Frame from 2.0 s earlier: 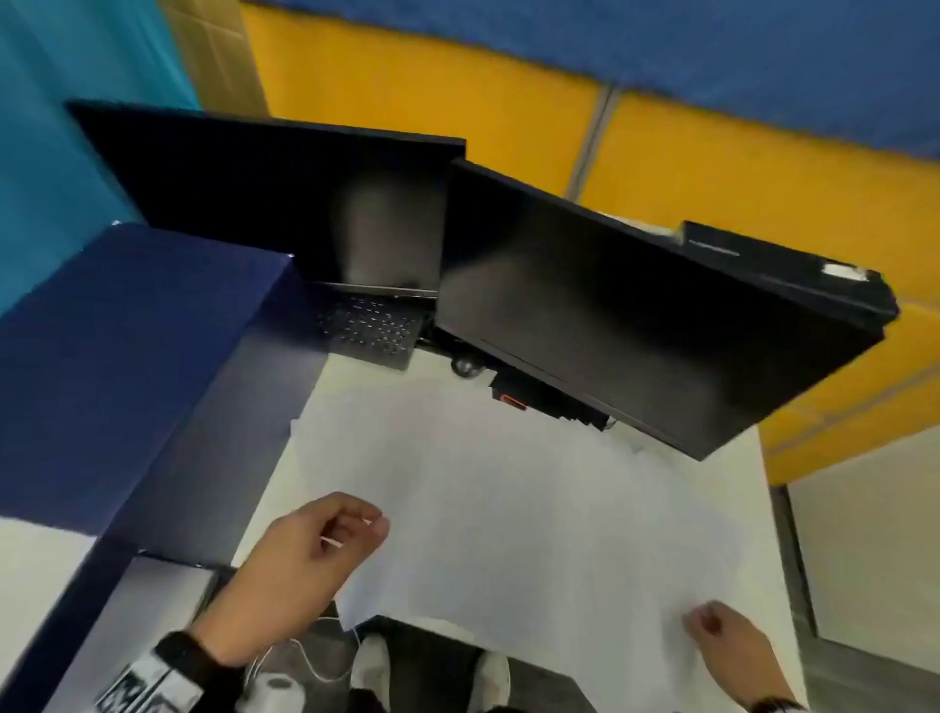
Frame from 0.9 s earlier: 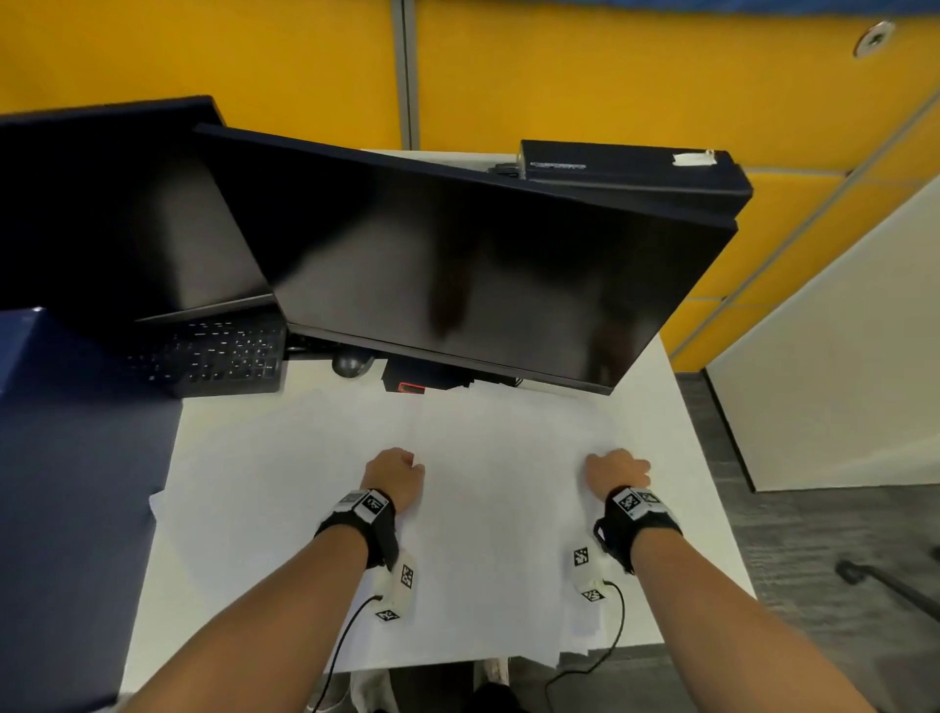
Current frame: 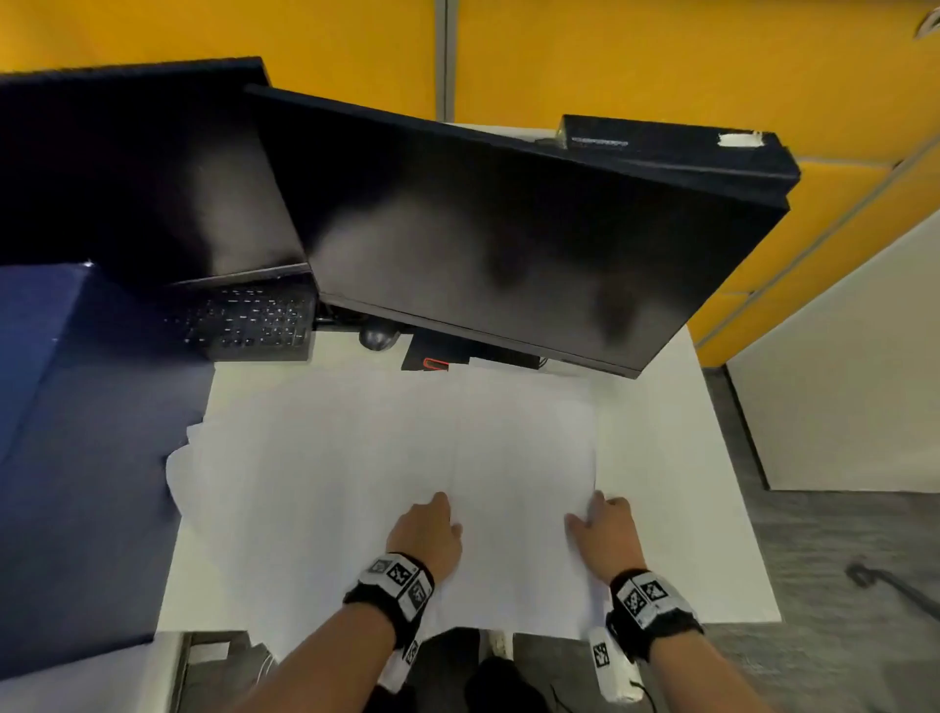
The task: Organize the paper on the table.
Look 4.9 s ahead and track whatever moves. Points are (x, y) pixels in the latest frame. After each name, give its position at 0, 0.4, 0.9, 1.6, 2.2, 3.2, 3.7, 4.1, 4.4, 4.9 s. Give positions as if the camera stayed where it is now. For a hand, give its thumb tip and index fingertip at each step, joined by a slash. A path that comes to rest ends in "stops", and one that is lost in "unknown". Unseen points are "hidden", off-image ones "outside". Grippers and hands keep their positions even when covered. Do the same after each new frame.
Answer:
stack of white paper sheets: (404, 497) (407, 502) (382, 503) (390, 505) (401, 505) stops
left hand: (458, 518)/(444, 517) (357, 464)/(304, 473) (393, 477)/(384, 513) (427, 454)/(419, 464) (291, 476)/(243, 488) (385, 457)/(354, 454) (302, 462)/(241, 475) (313, 453)/(232, 448) (327, 444)/(303, 452) (323, 444)/(267, 471)
right hand: (575, 517)/(591, 514) (577, 459)/(604, 470) (550, 469)/(569, 480) (526, 435)/(556, 417) (523, 452)/(561, 436) (523, 450)/(545, 449) (526, 456)/(556, 449) (502, 447)/(536, 426) (493, 454)/(519, 438) (500, 468)/(520, 446)

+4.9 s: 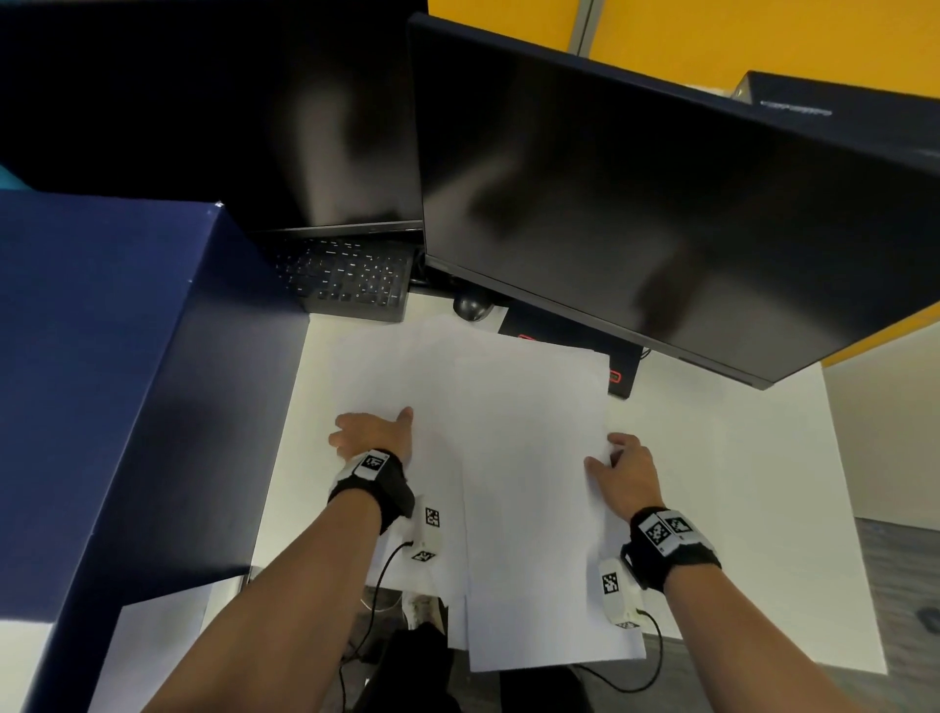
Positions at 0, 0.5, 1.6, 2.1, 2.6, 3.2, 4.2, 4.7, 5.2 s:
stack of white paper sheets: (488, 482) (496, 481) (483, 504) (481, 495) (475, 493) (476, 506) (448, 495) (436, 489) (431, 506)
left hand: (412, 410)/(356, 428) (424, 409)/(379, 410) (431, 493)/(413, 490) (421, 404)/(410, 406) (376, 392)/(350, 390) (398, 418)/(388, 431) (371, 380)/(362, 391) (340, 395)/(358, 425) (372, 443)/(336, 450)
right hand: (589, 461)/(611, 440) (579, 446)/(601, 424) (565, 518)/(572, 530) (554, 431)/(571, 417) (550, 422)/(551, 414) (567, 458)/(578, 461) (532, 423)/(549, 436) (516, 425)/(527, 444) (516, 451)/(535, 463)

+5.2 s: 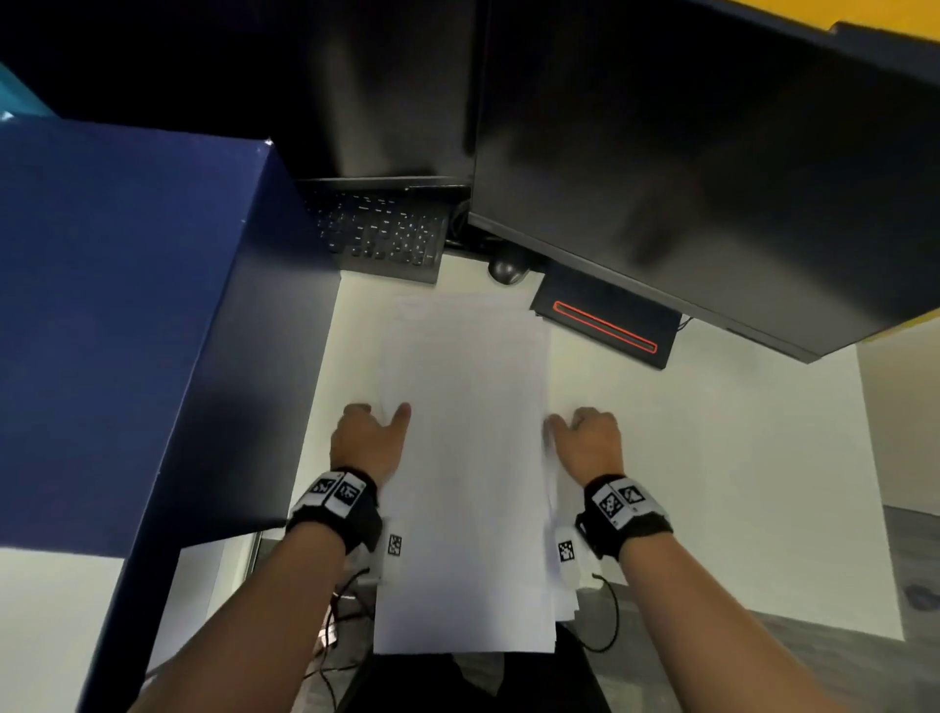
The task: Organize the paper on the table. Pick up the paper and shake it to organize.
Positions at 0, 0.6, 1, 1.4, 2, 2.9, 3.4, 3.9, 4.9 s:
stack of white paper sheets: (467, 468) (462, 461) (491, 377) (618, 235) (657, 293) (684, 243) (658, 287) (642, 329) (636, 333)
left hand: (411, 402)/(369, 409) (436, 403)/(418, 382) (427, 373)/(423, 335) (487, 304)/(487, 304) (518, 325)/(531, 319) (548, 311)/(538, 304) (551, 333)/(552, 302) (556, 307)/(568, 296) (571, 335)/(558, 291)
right hand: (554, 416)/(570, 429) (493, 408)/(522, 388) (539, 425)/(544, 388) (671, 334)/(703, 300) (744, 379)/(737, 305) (740, 332)/(778, 286) (717, 351)/(742, 305) (699, 355)/(708, 320) (695, 357)/(729, 334)

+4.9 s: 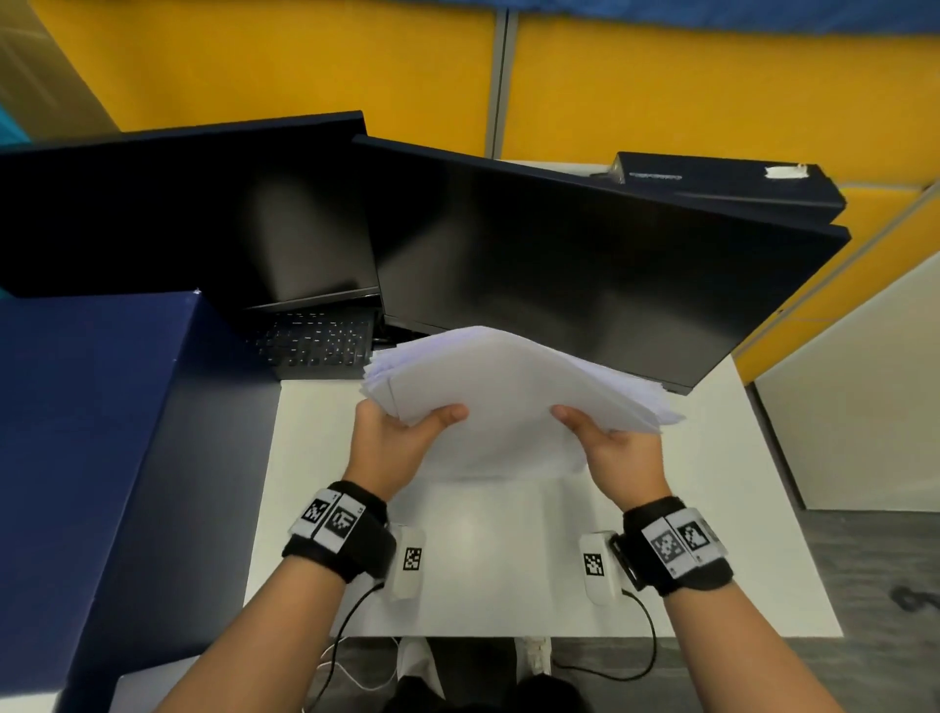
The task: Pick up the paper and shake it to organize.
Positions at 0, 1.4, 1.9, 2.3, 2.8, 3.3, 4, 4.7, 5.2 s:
stack of white paper sheets: (507, 400) (499, 428) (505, 431) (517, 397) (504, 425) (520, 384) (509, 441) (506, 435) (508, 431)
left hand: (458, 410)/(438, 377) (442, 387)/(468, 377) (393, 430)/(367, 376) (418, 418)/(419, 415) (395, 453)/(402, 410) (412, 426)/(402, 405) (428, 449)/(421, 430) (401, 390)/(400, 405) (416, 423)/(404, 417)
right hand: (559, 411)/(573, 389) (580, 419)/(592, 353) (615, 422)/(623, 407) (608, 434)/(606, 422) (620, 430)/(613, 420) (604, 433)/(616, 417) (590, 457)/(598, 441) (617, 404)/(615, 418) (591, 438)/(602, 425)

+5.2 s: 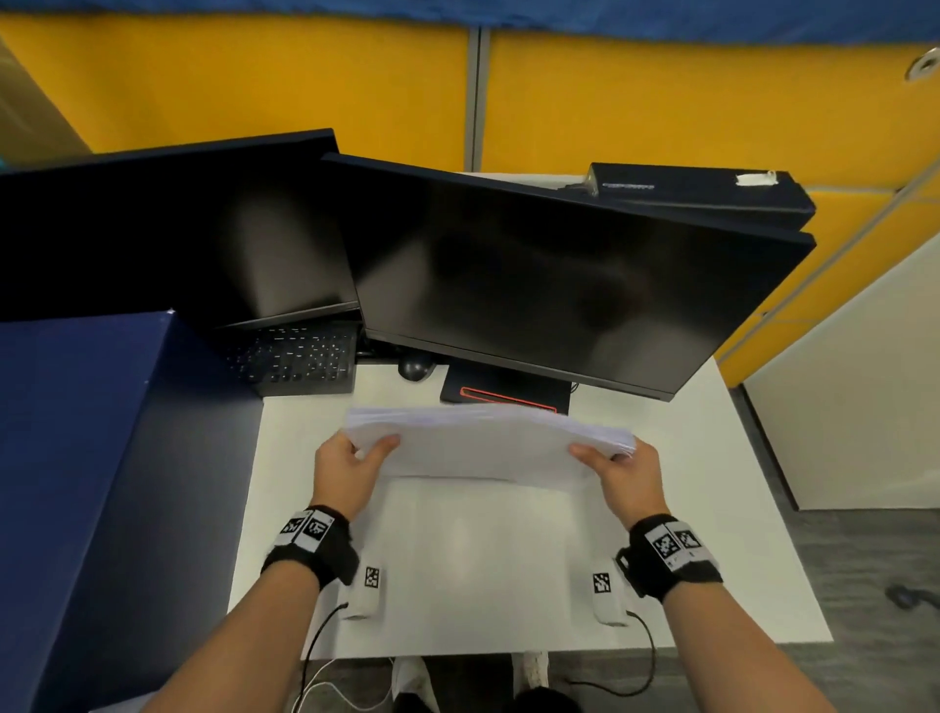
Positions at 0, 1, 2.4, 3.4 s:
stack of white paper sheets: (489, 444) (489, 444) (497, 412) (499, 414)
left hand: (396, 439)/(385, 433) (373, 394)/(382, 415) (441, 432)/(434, 407) (443, 426)/(436, 418)
right hand: (572, 449)/(583, 435) (597, 408)/(591, 425) (549, 437)/(558, 436) (541, 421)/(560, 396)

